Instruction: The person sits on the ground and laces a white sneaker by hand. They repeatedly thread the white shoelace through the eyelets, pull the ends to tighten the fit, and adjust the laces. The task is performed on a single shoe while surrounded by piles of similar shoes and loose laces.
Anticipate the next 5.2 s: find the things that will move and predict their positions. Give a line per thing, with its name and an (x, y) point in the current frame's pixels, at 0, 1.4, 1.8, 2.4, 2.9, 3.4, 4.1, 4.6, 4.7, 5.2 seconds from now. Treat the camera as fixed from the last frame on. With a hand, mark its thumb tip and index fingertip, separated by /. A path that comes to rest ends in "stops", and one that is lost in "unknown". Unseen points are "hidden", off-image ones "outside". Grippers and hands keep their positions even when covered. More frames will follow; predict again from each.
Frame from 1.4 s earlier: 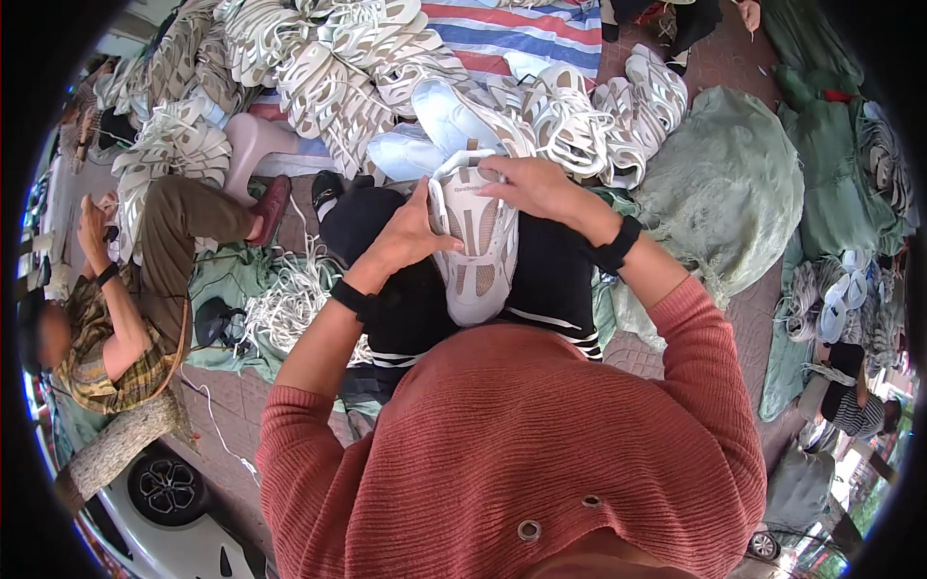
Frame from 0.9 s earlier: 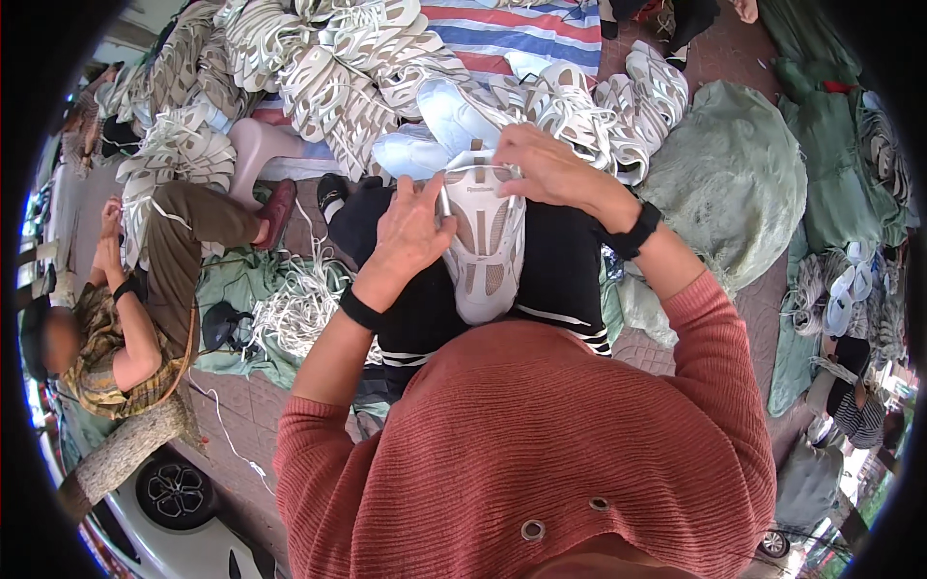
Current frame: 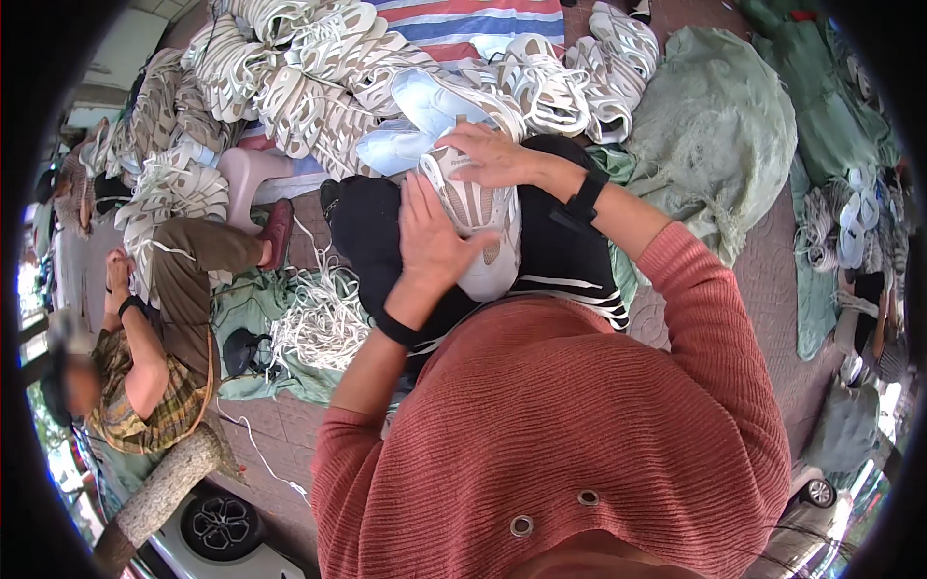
white flat shoelace: hidden (504, 156) (537, 195) (570, 189) (529, 184) (588, 194) (517, 218) (494, 248) (494, 245) (491, 227)
left hand: (496, 234)/(424, 171) (371, 227)/(383, 238) (261, 291)/(266, 287) (247, 258)/(248, 265) (484, 180)/(474, 185) (436, 222)/(437, 226) (465, 227)/(466, 231) (491, 250)/(479, 252) (493, 247)/(482, 249) (471, 218)/(456, 220)
right hand: (455, 174)/(440, 147) (657, 121)/(653, 131) (797, 170)/(797, 166) (846, 193)/(838, 186) (576, 172)/(573, 184) (755, 169)/(757, 176) (579, 208)/(580, 209) (503, 245)/(499, 243) (508, 243)/(499, 240) (518, 209)/(515, 207)

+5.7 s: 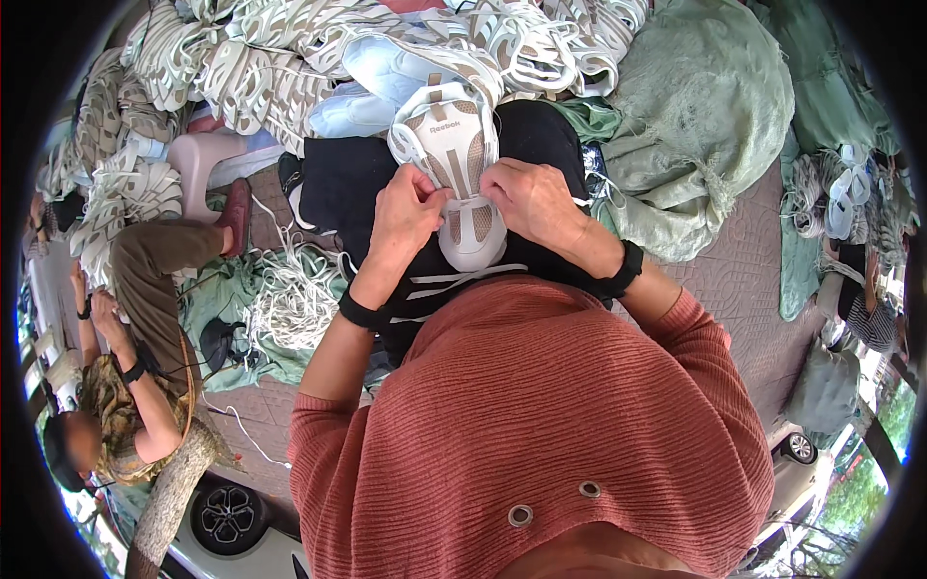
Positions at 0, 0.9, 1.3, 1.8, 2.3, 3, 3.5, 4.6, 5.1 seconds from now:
white flat shoelace: (463, 203) (465, 204) (462, 203) (452, 205) (465, 199) (466, 200) (502, 205) (442, 229) (452, 215)
left hand: (448, 192)/(429, 195) (449, 191)/(432, 194) (445, 191)/(427, 193) (435, 202)/(436, 193) (424, 198)/(419, 190) (133, 298)/(138, 298) (458, 90)/(463, 112) (301, 57)/(331, 50) (356, 26)/(388, 30)
right hand: (495, 189)/(496, 191) (487, 188)/(493, 185) (477, 192)/(479, 187) (465, 202)/(469, 192) (470, 208)/(469, 185) (822, 165)/(816, 164) (481, 114)/(498, 94) outside (354, 4)/(342, 5)

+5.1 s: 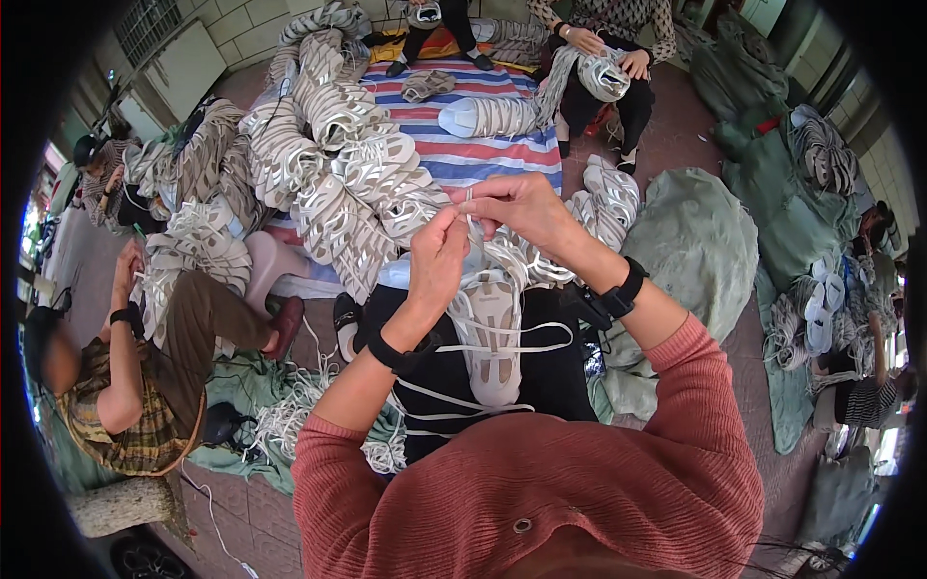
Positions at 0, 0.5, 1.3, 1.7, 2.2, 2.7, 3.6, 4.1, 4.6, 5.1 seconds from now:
white flat shoelace: (495, 345) (505, 352) (506, 354) (509, 311) (505, 345) (495, 350) (482, 363) (476, 359) (479, 362) (482, 352)
left hand: (462, 217)/(477, 225) (490, 206)/(509, 227) (484, 334)/(475, 334) (505, 356)/(490, 334) (477, 291)/(480, 300) (309, 357)/(313, 352) (474, 381)/(480, 364) (458, 337)/(459, 336) (470, 357)/(467, 358) (478, 353)/(471, 330)
right hand: (467, 205)/(458, 201) (495, 155)/(475, 160) (688, 205)/(670, 197) (757, 230)/(745, 220) (830, 269)/(824, 258) (770, 312)/(767, 304) (486, 372)/(486, 386) (486, 347)/(485, 352) (488, 347)/(480, 349) (499, 350)/(500, 345)

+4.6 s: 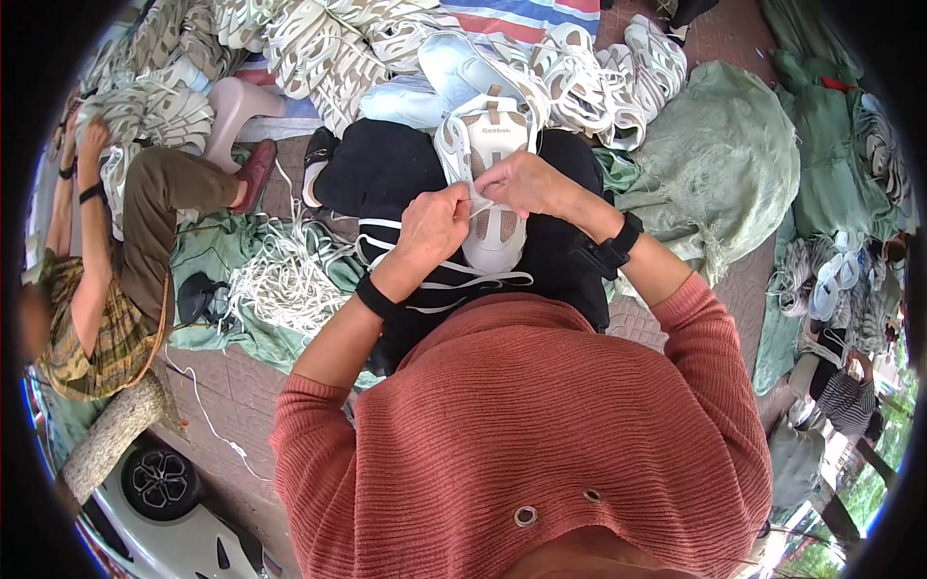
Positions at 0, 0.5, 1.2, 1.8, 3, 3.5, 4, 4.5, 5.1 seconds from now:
white flat shoelace: (477, 210) (484, 197) (488, 204) (487, 208) (479, 210) (486, 207) (495, 202) (501, 205) (491, 199)
left hand: (466, 203)/(462, 203) (477, 199)/(470, 169) (470, 197)/(463, 188) (466, 206)/(459, 193) (456, 219)/(449, 213) (455, 243)/(450, 241) (472, 202)/(482, 191) (501, 192)/(484, 177) (272, 145)/(263, 144)
right hand: (490, 192)/(479, 193) (504, 199)/(505, 191) (485, 196)/(482, 194) (481, 195)/(484, 193) (495, 192)/(497, 185) (540, 131)/(533, 126) (684, 7)/(687, 7) (544, 190)/(526, 211) (758, 334)/(761, 329)

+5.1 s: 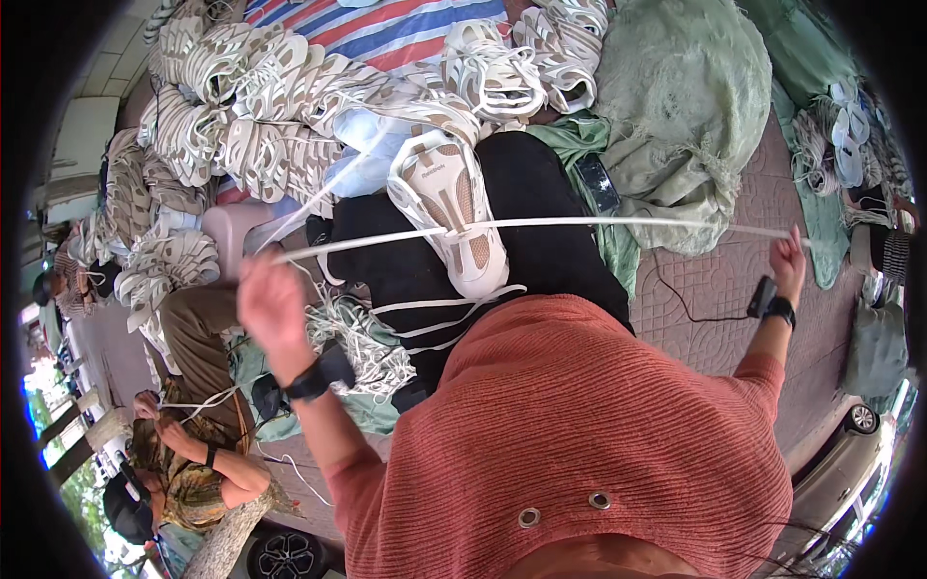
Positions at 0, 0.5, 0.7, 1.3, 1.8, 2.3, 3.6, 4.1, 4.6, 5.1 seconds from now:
white flat shoelace: (463, 229) (463, 227) (469, 223) (474, 240) (468, 239) (469, 240) (471, 240) (470, 234) (435, 231) (470, 232)
left hand: (260, 273)/(253, 275) (368, 231)/(364, 225) (454, 197)/(453, 189) (459, 235)/(460, 222) (457, 238)/(454, 221) (460, 237)/(456, 221) (461, 231)/(463, 224) (447, 209)/(451, 202) (48, 286)/(39, 279) (442, 240)/(447, 219)
right hand: (795, 233)/(796, 227) (758, 210)/(765, 194) (578, 145)/(558, 141) (496, 238)/(499, 236) (484, 244)/(489, 240) (487, 234)/(489, 233) (484, 240)/(476, 222) (490, 235)/(477, 214) (503, 225)/(490, 214) (505, 218)/(481, 213)

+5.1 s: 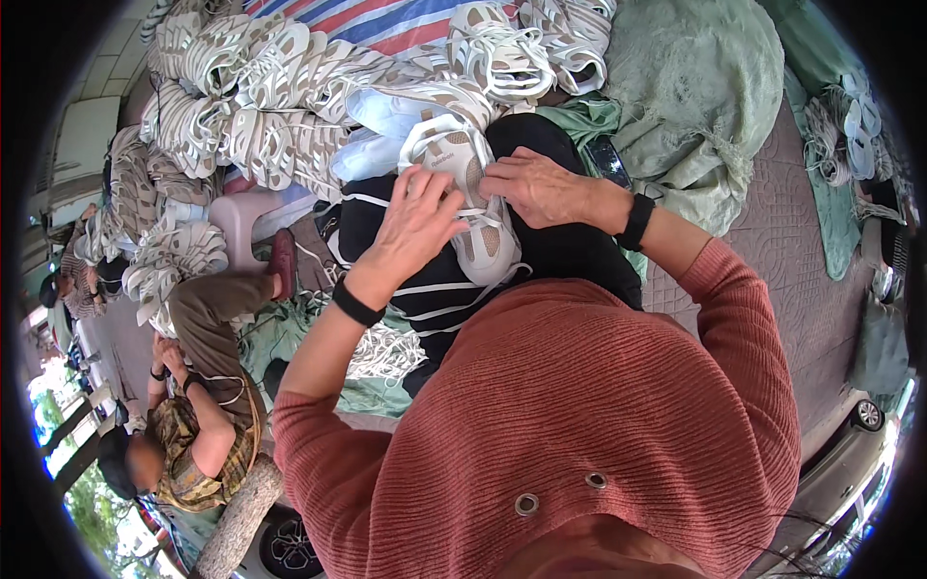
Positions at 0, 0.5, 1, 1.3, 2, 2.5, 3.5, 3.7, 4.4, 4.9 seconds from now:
white flat shoelace: (479, 216) (461, 208) (436, 225) (418, 247) (472, 212) (471, 220) (470, 220) (469, 217) (541, 167) (486, 210)
left hand: (451, 224)/(455, 203) (417, 188)/(414, 194) (137, 306)/(136, 296) (152, 413)/(144, 405) (403, 207)/(407, 204) (439, 223)/(439, 224) (444, 225)/(436, 227) (451, 238)/(442, 234) (452, 205)/(450, 197) (452, 222)/(451, 216)
right hand: (515, 202)/(490, 196) (497, 212)/(479, 197) (535, 78)/(512, 93) (818, 43)/(816, 43) (692, 72)/(681, 61) (455, 192)/(449, 192) (461, 207)/(458, 207) (463, 144)/(456, 158) unknown

